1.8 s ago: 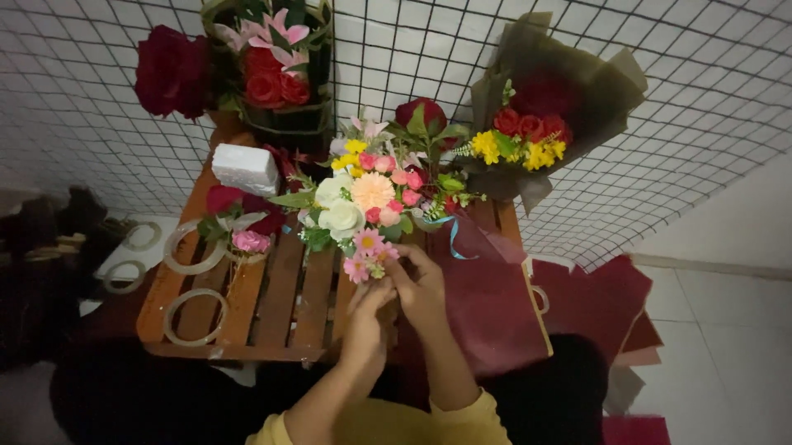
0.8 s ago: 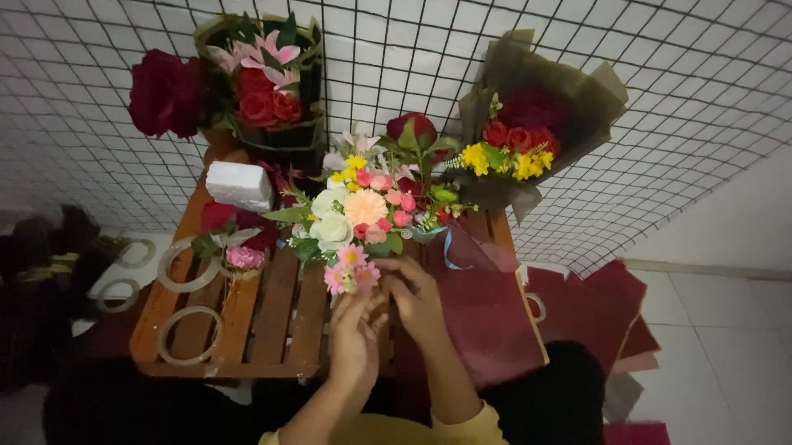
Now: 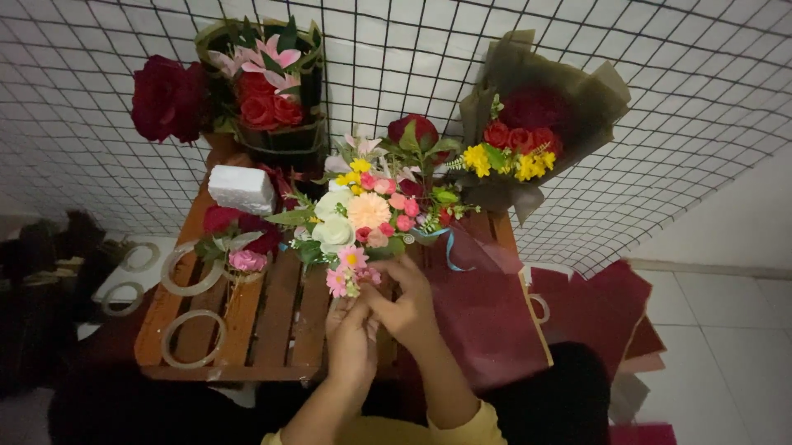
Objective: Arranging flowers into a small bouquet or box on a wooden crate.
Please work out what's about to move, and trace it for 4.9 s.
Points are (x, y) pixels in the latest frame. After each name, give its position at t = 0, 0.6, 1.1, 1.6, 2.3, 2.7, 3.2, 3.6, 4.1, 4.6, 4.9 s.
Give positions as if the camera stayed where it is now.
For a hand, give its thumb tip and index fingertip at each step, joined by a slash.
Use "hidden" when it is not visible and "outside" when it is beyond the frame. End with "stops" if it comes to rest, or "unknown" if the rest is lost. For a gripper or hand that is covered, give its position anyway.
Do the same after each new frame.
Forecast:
left hand: (369, 295)/(362, 286) (369, 286)/(359, 278) (365, 280)/(363, 291) stops
right hand: (364, 285)/(365, 273) (369, 263)/(366, 280) (378, 261)/(383, 283) (384, 284)/(380, 279) (384, 277)/(378, 277) (368, 273)/(371, 280) (376, 266)/(389, 295) (367, 279)/(375, 288) (386, 269)/(381, 284) (397, 271)/(394, 274) (400, 272)/(395, 274)

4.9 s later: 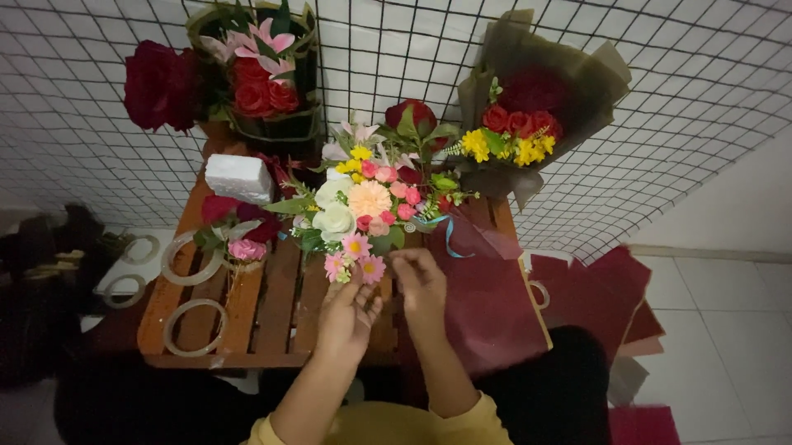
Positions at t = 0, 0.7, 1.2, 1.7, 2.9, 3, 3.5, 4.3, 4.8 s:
left hand: (358, 267)/(354, 279) (361, 278)/(359, 276) (363, 285)/(359, 283) (363, 277)/(361, 277) (327, 253)/(319, 225) (341, 252)/(332, 230) (340, 264)/(335, 240) (338, 268)/(328, 256) (304, 257)/(318, 248)
right hand: (398, 258)/(393, 260) (372, 270)/(374, 256) (387, 253)/(385, 272) (392, 262)/(387, 268) (361, 279)/(388, 245) (363, 276)/(378, 253) (389, 270)/(398, 252) (410, 274)/(415, 255) (381, 290)/(390, 266)

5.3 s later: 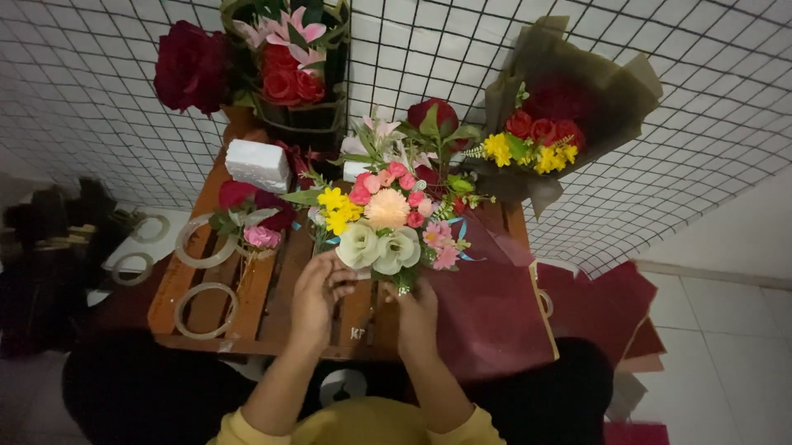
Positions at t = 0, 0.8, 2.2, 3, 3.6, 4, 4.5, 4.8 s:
left hand: (328, 262)/(344, 256) (377, 273)/(378, 272) (397, 289)/(390, 289) (392, 280)/(394, 274) (384, 280)/(386, 265) stops
right hand: (385, 280)/(395, 269) (411, 274)/(417, 270) (400, 283)/(408, 269) (395, 271)/(402, 266) (402, 279)/(401, 271) (408, 273)/(406, 267) stops

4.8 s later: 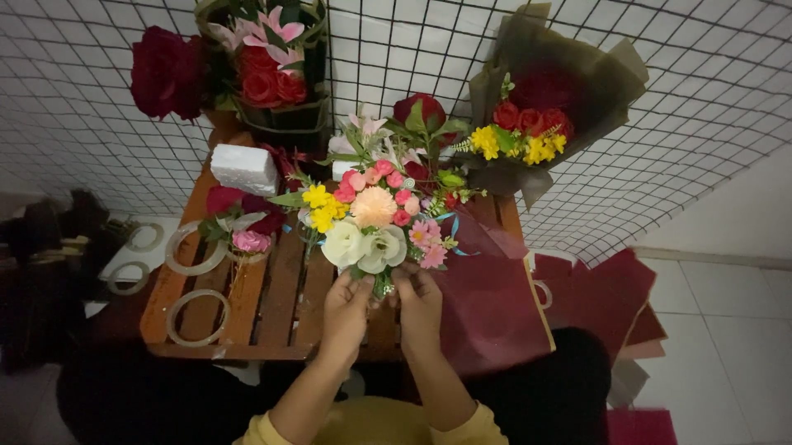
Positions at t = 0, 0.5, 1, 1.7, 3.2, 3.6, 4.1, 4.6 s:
left hand: (370, 276)/(374, 267) (374, 281)/(377, 272) (377, 282)/(378, 282) (358, 275)/(366, 281) (351, 271)/(349, 261) (335, 278)/(339, 272) (356, 276)/(349, 277) (352, 274)/(347, 275)
right hand: (395, 270)/(392, 269) (394, 273)/(392, 267) (398, 269)/(395, 274) (395, 298)/(391, 292) (351, 305)/(369, 283) (376, 279)/(373, 284) (375, 282)/(380, 295) (376, 277)/(385, 296)

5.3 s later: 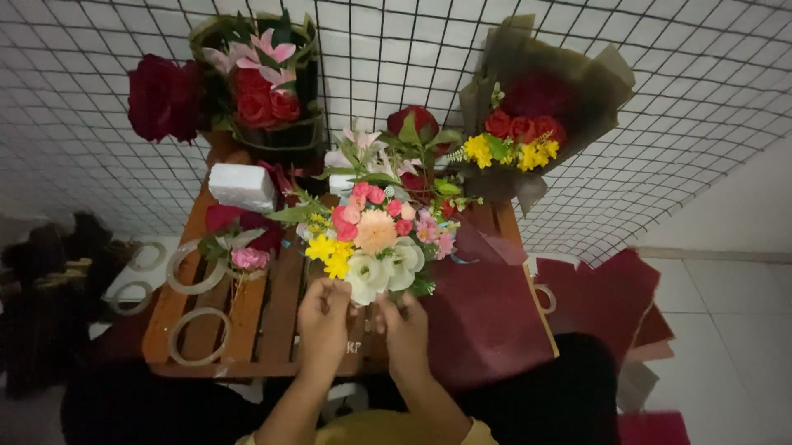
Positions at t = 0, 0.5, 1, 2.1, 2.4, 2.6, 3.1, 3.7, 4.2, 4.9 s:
left hand: (345, 285)/(349, 296) (348, 292)/(348, 293) (348, 292)/(343, 285) (342, 290)/(339, 285) (343, 290)/(343, 289) (328, 281)/(334, 283) (340, 270)/(333, 272) (330, 279)/(329, 268) stops
right hand: (379, 293)/(377, 294) (384, 280)/(384, 307) (370, 294)/(383, 295) (385, 292)/(388, 304) (373, 293)/(380, 309) (373, 293)/(383, 315) (375, 293)/(385, 314) (375, 295)/(381, 307) (374, 296)/(381, 308) (342, 275)/(354, 261)

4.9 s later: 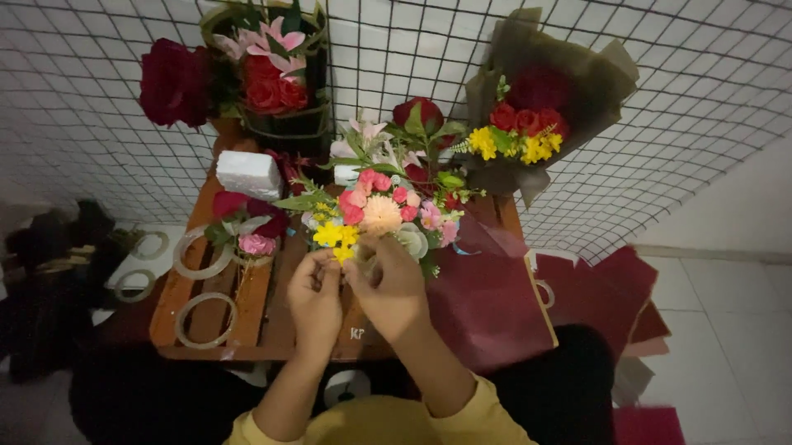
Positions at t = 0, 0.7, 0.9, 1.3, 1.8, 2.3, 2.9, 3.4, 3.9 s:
left hand: (332, 262)/(339, 255) (336, 259)/(340, 259) (334, 256)/(342, 259) (336, 260)/(343, 264) (328, 255)/(333, 253) (342, 237)/(341, 240) stops
right hand: (350, 258)/(361, 246) (350, 254)/(350, 249) (353, 253)/(351, 248) (350, 251)/(354, 255) (369, 241)/(357, 239) (362, 239)/(360, 251) (363, 225)/(364, 231) (371, 233)/(362, 240) (371, 246)/(364, 254)

